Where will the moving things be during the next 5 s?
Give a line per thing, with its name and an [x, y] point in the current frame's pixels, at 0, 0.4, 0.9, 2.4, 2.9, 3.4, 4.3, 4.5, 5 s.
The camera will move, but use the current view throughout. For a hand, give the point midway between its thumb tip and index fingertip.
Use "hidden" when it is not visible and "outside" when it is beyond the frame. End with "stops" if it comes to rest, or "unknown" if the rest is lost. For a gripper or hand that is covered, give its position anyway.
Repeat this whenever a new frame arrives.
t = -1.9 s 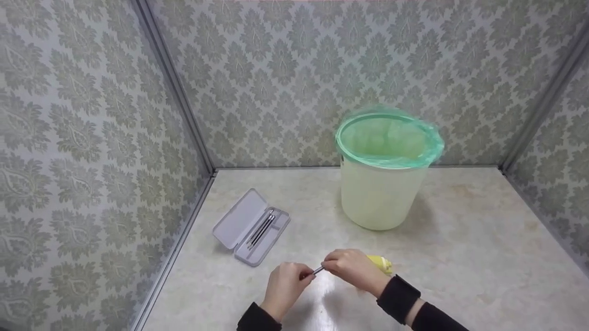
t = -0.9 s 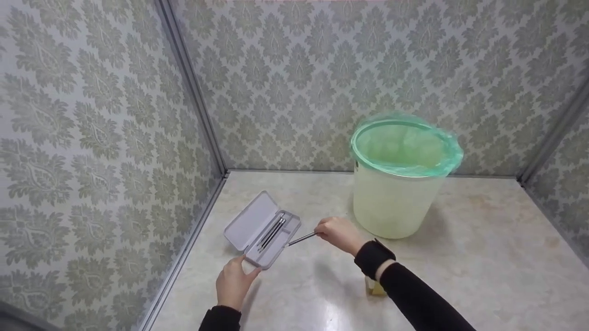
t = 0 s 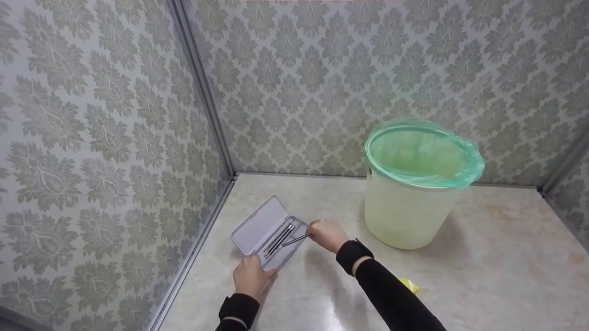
dark pencil: [296, 240] [297, 242] [297, 251] [297, 258] [300, 253] hidden hidden hidden hidden
lavender pencil case: [271, 235] [274, 237] [292, 250] [292, 252] [291, 249] [284, 241] [264, 232] stops
left hand: [264, 266] [264, 270] [269, 282] [269, 287] [270, 283] [267, 274] [259, 268] stops
right hand: [305, 234] [308, 236] [310, 245] [311, 252] [317, 245] [340, 237] [388, 273] [391, 281] [392, 286]

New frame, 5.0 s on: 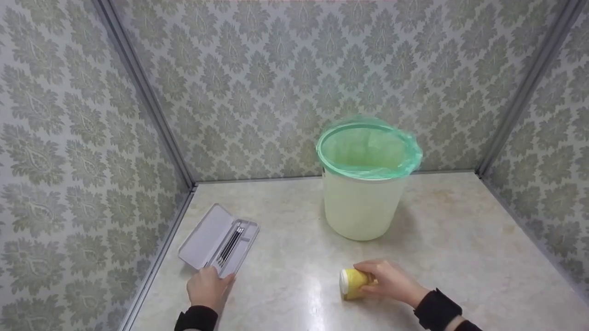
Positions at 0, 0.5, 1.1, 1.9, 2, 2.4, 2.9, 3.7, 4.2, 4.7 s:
left hand: [221, 279] [228, 277] [302, 277] [342, 275] [342, 275] [342, 275] [338, 277] [346, 272] [342, 268] [338, 272]
right hand: [352, 278] [352, 278] [353, 278] [352, 278] [352, 278] [353, 277] [361, 284] [352, 288] stops

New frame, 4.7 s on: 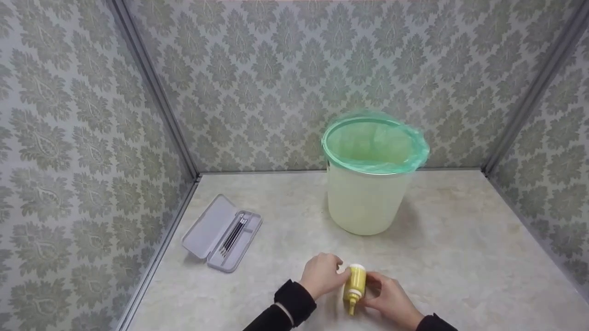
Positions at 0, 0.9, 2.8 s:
yellow pencil sharpener: [355, 284] [355, 284] [329, 280]
left hand: [340, 266] [353, 284] [320, 273]
right hand: [350, 285] [353, 289] [327, 282]

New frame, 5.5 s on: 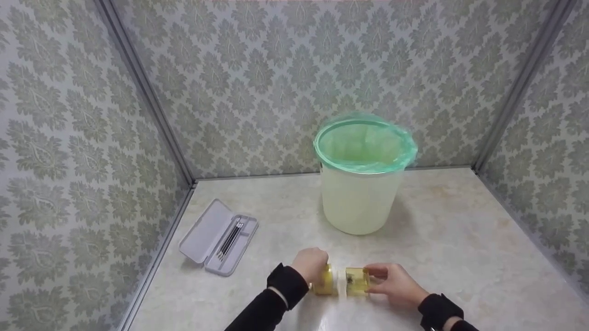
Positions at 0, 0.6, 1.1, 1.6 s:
clear yellow shavings drawer: [357, 281] [387, 251] [408, 205] [417, 159]
right hand: [358, 277] [388, 250] [411, 206] [420, 160]

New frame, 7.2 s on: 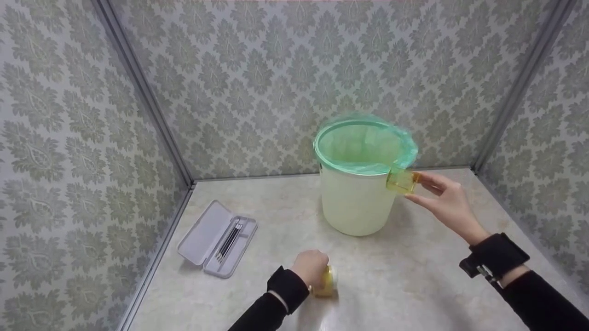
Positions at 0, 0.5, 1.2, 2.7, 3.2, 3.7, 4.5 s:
clear yellow shavings drawer: [401, 181] [380, 243] [356, 284] [343, 283] [338, 287] [336, 288] [333, 290]
right hand: [404, 185] [381, 242] [356, 281] [342, 280] [336, 281] [332, 280] [328, 281]

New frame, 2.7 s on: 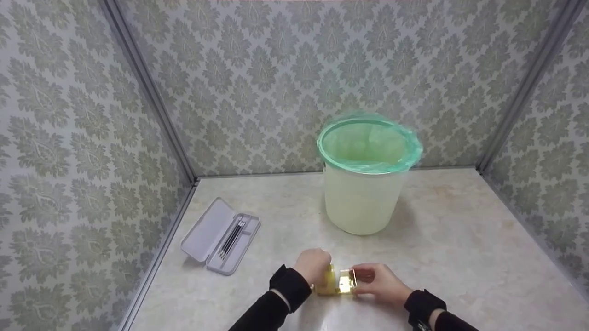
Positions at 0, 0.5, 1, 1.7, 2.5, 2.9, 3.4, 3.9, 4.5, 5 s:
yellow pencil sharpener: [326, 280] [326, 280] [327, 280] [328, 280] [329, 279] [328, 279] [328, 278] [329, 279] [345, 269] [397, 242]
clear yellow shavings drawer: [345, 281] [340, 285] [338, 287] [335, 288] [332, 288] hidden hidden hidden hidden hidden
right hand: [345, 279] [338, 280] [335, 279] [330, 280] [326, 281] [325, 281] [323, 280] [322, 279] [345, 269] [396, 246]

